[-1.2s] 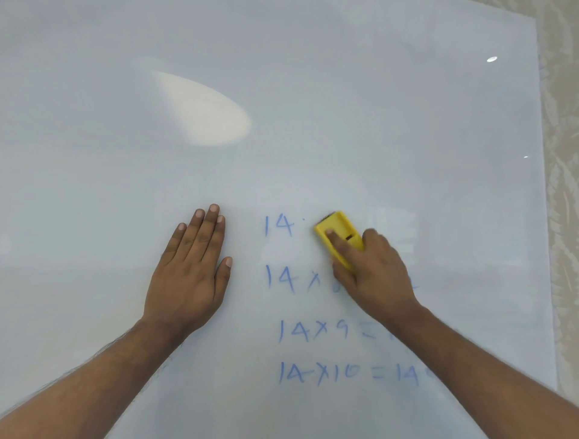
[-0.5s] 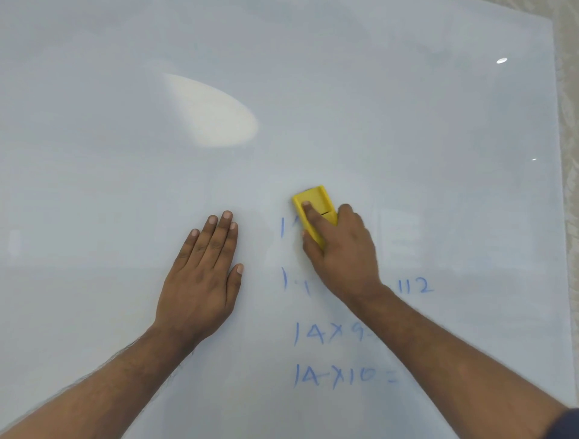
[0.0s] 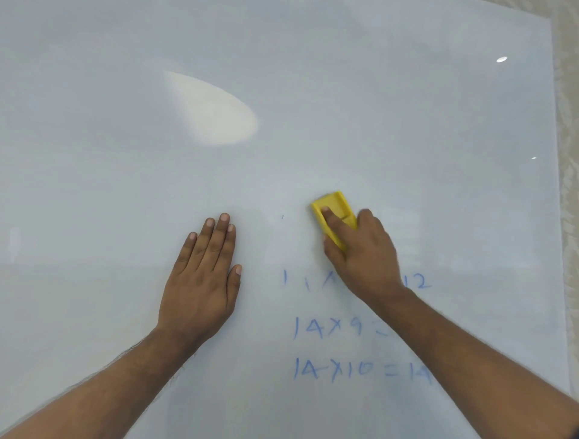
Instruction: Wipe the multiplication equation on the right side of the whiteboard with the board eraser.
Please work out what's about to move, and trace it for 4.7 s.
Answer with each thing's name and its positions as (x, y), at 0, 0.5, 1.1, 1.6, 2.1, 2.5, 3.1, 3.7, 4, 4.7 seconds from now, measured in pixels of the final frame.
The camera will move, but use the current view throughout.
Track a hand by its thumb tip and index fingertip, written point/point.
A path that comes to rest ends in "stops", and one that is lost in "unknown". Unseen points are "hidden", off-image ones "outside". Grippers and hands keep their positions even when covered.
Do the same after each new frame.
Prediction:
yellow board eraser: (338, 222) (330, 291) (356, 282) (366, 302) (392, 310) (397, 321) (421, 323) (391, 320) (352, 307) (313, 367)
left hand: (231, 262)/(223, 224) (235, 276)/(223, 237) (245, 292)/(240, 253) (244, 296)/(236, 256) (267, 288)/(258, 249) (265, 291)/(256, 252) (266, 294)/(255, 255) (262, 303)/(252, 264) (262, 310)/(251, 271) (256, 332)/(249, 293)
right hand: (329, 236)/(330, 208) (332, 308)/(321, 279) (355, 298)/(346, 269) (365, 324)/(352, 295) (395, 324)/(385, 294) (403, 343)/(390, 311) (424, 336)/(412, 307) (395, 332)/(381, 304) (347, 330)/(341, 295) (327, 380)/(307, 358)

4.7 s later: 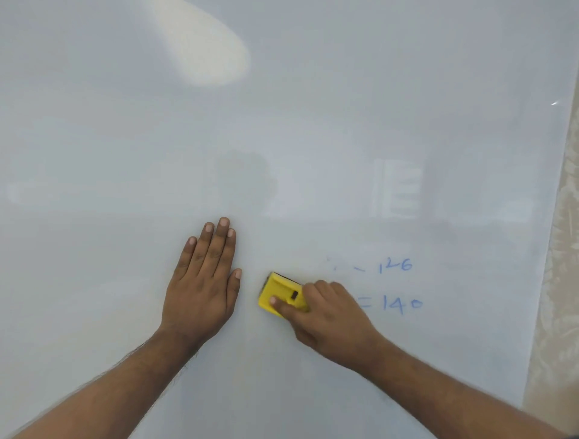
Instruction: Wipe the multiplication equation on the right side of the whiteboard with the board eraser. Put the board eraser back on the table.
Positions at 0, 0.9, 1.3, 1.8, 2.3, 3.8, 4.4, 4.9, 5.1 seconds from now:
yellow board eraser: (287, 297) (315, 271) (370, 256) (379, 261) (405, 281) (434, 295) (301, 299) (398, 335) (503, 365)
left hand: (231, 265)/(222, 227) (232, 268)/(223, 229) (242, 264)/(238, 226) (273, 255)/(264, 217) (272, 256)/(263, 220) (271, 261)/(263, 224) (258, 271)/(265, 230) (378, 344)/(389, 305) (476, 368)/(490, 325)
right hand: (300, 309)/(281, 289) (315, 293)/(305, 263) (371, 273)/(359, 246) (378, 277)/(366, 252) (407, 297)/(391, 275) (416, 291)/(432, 267) (299, 323)/(291, 285) (404, 354)/(403, 309) (506, 388)/(514, 328)

